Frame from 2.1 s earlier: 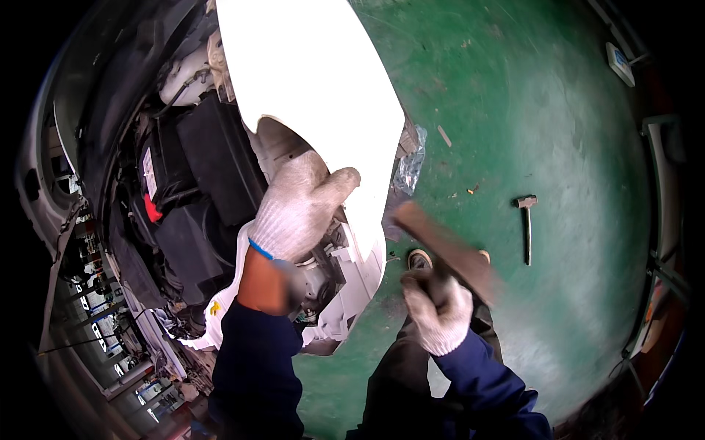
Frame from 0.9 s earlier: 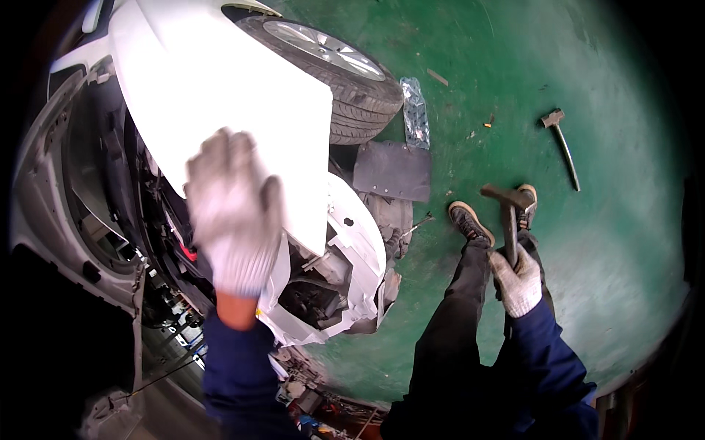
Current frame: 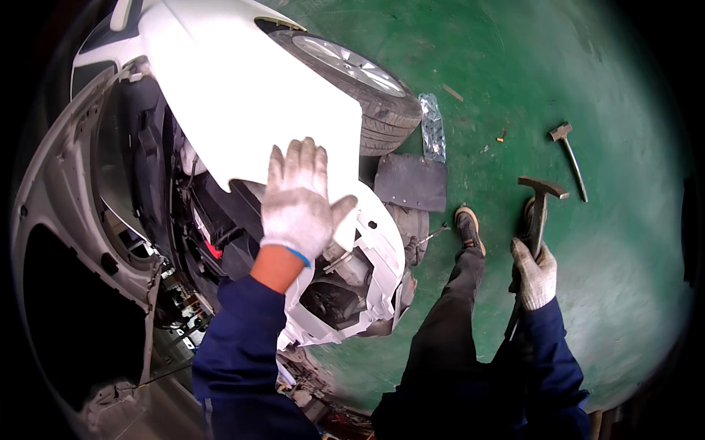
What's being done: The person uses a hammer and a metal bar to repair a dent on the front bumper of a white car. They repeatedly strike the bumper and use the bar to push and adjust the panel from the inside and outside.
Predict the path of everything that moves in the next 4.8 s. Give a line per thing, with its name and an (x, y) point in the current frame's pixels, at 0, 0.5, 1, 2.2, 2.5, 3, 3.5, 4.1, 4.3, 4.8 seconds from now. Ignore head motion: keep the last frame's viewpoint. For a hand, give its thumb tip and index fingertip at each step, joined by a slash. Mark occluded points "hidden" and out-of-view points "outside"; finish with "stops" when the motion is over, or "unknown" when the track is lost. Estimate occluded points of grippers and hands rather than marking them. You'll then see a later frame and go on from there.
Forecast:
T-shaped body hammer with long curved head: (536, 229) (504, 221) (469, 217) (398, 193) (402, 194) (405, 199) (422, 225) (449, 212) (420, 214) (435, 198)
left hand: (351, 197)/(318, 146) (371, 218)/(343, 168) (371, 258)/(344, 240) (364, 206)/(361, 211) (358, 208)/(359, 218) (354, 208)/(354, 212) (323, 222)/(308, 211) (377, 232)/(353, 182) (380, 263)/(367, 239) (359, 214)/(359, 230)
right hand: (517, 243)/(517, 250) (482, 242)/(484, 246) (457, 234)/(461, 243) (384, 209)/(393, 210) (390, 218)/(400, 215) (390, 230)/(406, 229) (409, 254)/(421, 249) (428, 238)/(435, 234) (404, 243)/(407, 243) (409, 226)/(413, 224)

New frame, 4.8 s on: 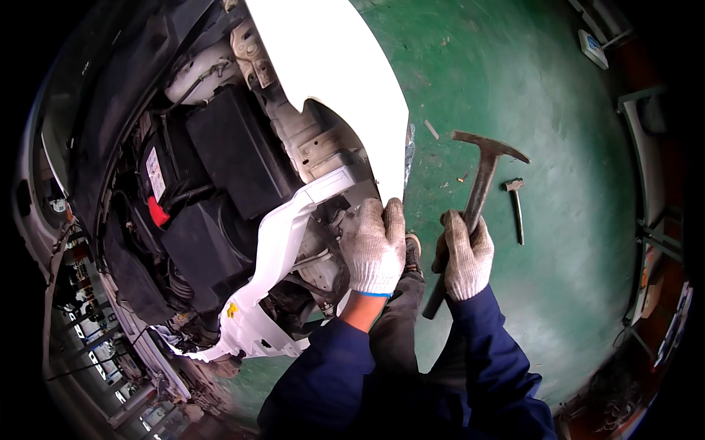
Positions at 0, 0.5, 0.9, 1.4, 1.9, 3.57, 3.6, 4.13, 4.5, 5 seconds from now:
T-shaped body hammer with long curved head: (476, 201) (453, 198) (427, 192) (424, 210) (471, 241) (448, 197) (456, 195) (463, 199) (443, 216) (460, 199)
left hand: (394, 202)/(381, 220) (396, 203)/(385, 218) (387, 211)/(382, 216) (373, 233)/(371, 220) (371, 124)/(355, 76) (398, 208)/(387, 215) (398, 208)/(387, 215) (396, 217)/(388, 214) (397, 226)/(393, 216) (404, 239)/(394, 218)
right hand: (447, 222)/(445, 223) (425, 215)/(424, 218) (409, 209)/(410, 213) (409, 233)/(411, 240) (454, 251)/(451, 259) (433, 200)/(435, 207) (434, 199)/(435, 208) (429, 209)/(429, 218) (426, 222)/(428, 229) (439, 208)/(441, 220)

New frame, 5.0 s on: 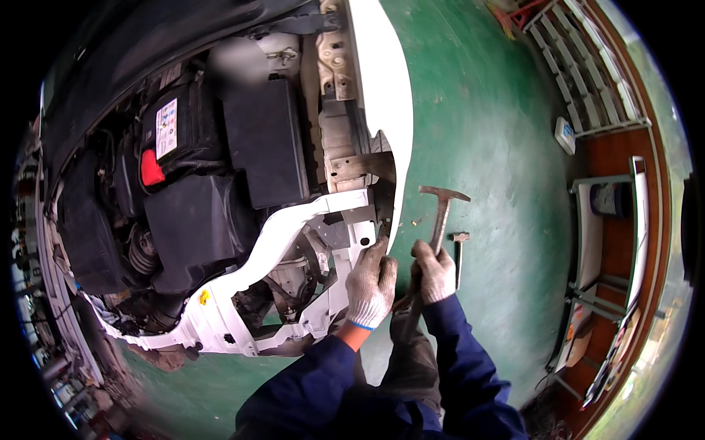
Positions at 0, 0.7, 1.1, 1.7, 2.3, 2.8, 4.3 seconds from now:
T-shaped body hammer with long curved head: (437, 236) (435, 223) (418, 214) (428, 211) (456, 217) (421, 236) (467, 256)
left hand: (389, 259)/(384, 241) (397, 206)/(391, 202) (390, 203)/(384, 200) (391, 204)/(384, 202) (390, 212)/(377, 203) (392, 226)/(384, 228) (406, 225)/(392, 200)
right hand: (420, 241)/(417, 251) (419, 234)/(417, 235) (408, 229)/(409, 226) (414, 226)/(414, 220) (436, 232)/(435, 234) (407, 246)/(409, 243) (455, 259)/(455, 267)

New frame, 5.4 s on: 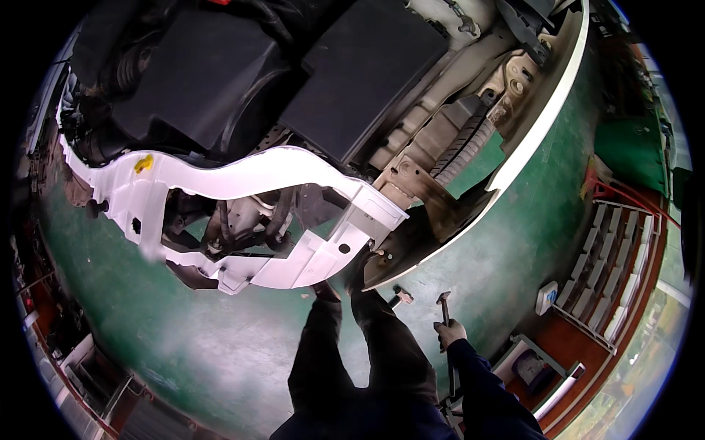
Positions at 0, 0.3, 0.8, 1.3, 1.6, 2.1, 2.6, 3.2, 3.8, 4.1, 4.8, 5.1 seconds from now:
T-shaped body hammer with long curved head: (446, 319) (435, 316) (431, 318) (417, 315) (414, 317) (411, 318) (418, 319) (410, 313) (412, 313) (399, 320) (365, 336) (386, 329)
small dark metal dolly bar: hidden hidden (271, 360) (276, 366) (276, 355) (288, 343) (309, 343) (299, 342) (236, 340) (255, 376) hidden hidden
left hand: outside/(380, 437) outside (285, 366)/(270, 349) (286, 372)/(275, 358) (288, 362)/(282, 346) (301, 350)/(299, 330) (321, 346)/(319, 335) (314, 349)/(309, 333) (245, 348)/(231, 317) (274, 397)/(262, 378) outside outside
right hand: (434, 325)/(440, 331) (424, 324)/(431, 330) (419, 326)/(429, 331) (408, 325)/(418, 329) (405, 325)/(416, 332) (407, 323)/(411, 338) (415, 329)/(421, 341) (403, 323)/(412, 329) (407, 326)/(408, 334) (372, 332)/(375, 338) (357, 346)/(360, 341) (379, 337)/(378, 333)

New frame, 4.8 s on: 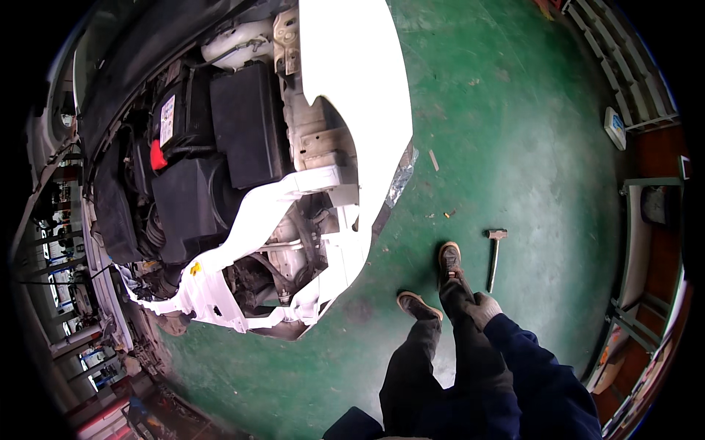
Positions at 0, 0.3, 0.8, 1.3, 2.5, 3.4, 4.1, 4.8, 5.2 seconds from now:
T-shaped body hammer with long curved head: (468, 293) (470, 271) (455, 200) (468, 201) (486, 183) (407, 142) (410, 131) (400, 133) (378, 131)
left hand: outside (405, 393)/(414, 367) (383, 198)/(372, 179) (387, 201)/(382, 183) (380, 205)/(367, 194) (404, 191)/(416, 176) (409, 178)/(417, 179) (413, 179)/(422, 179) (414, 182)/(422, 180)
right hand: (463, 306)/(469, 300) (465, 282)/(468, 280) (435, 222)/(429, 222) (438, 216)/(421, 217) (453, 220)/(475, 189) (420, 161)/(415, 130) (413, 146)/(428, 109) (402, 143)/(410, 107) (381, 148)/(386, 118)

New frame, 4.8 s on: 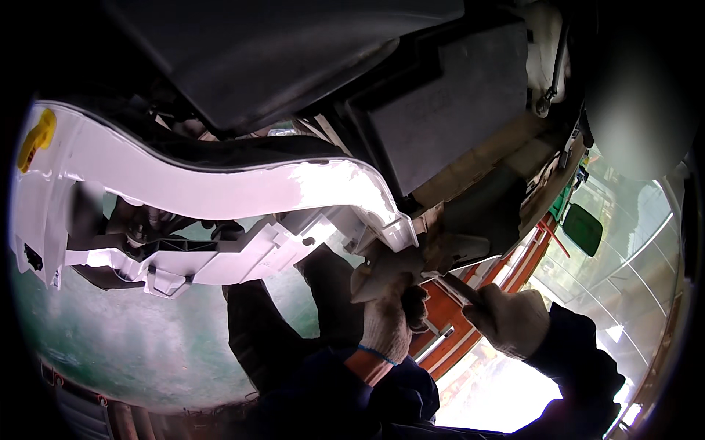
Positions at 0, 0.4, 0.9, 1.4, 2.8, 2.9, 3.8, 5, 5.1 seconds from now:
T-shaped body hammer with long curved head: (463, 289) (468, 284) (471, 322) (380, 321) (335, 311) (335, 306) (294, 307) (293, 319) (298, 320)
small dark metal dolly bar: (415, 307) (413, 306) (348, 313) (416, 246) hidden hidden hidden hidden hidden
left hand: (405, 275)/(412, 285) (400, 272)/(410, 284) (336, 291)/(345, 284) (422, 259)/(404, 238) (386, 269)/(376, 244) (426, 263)/(411, 240) (383, 273)/(385, 245) (345, 291)/(344, 280) (345, 291)/(345, 278)
right hand: (472, 317)/(488, 306) (471, 313)/(484, 300) (445, 329)/(440, 324) (373, 339)/(367, 328) (324, 310)/(313, 309) (321, 306)/(309, 306) (276, 306)/(273, 301) (279, 324)/(274, 315) (283, 325)/(278, 315)

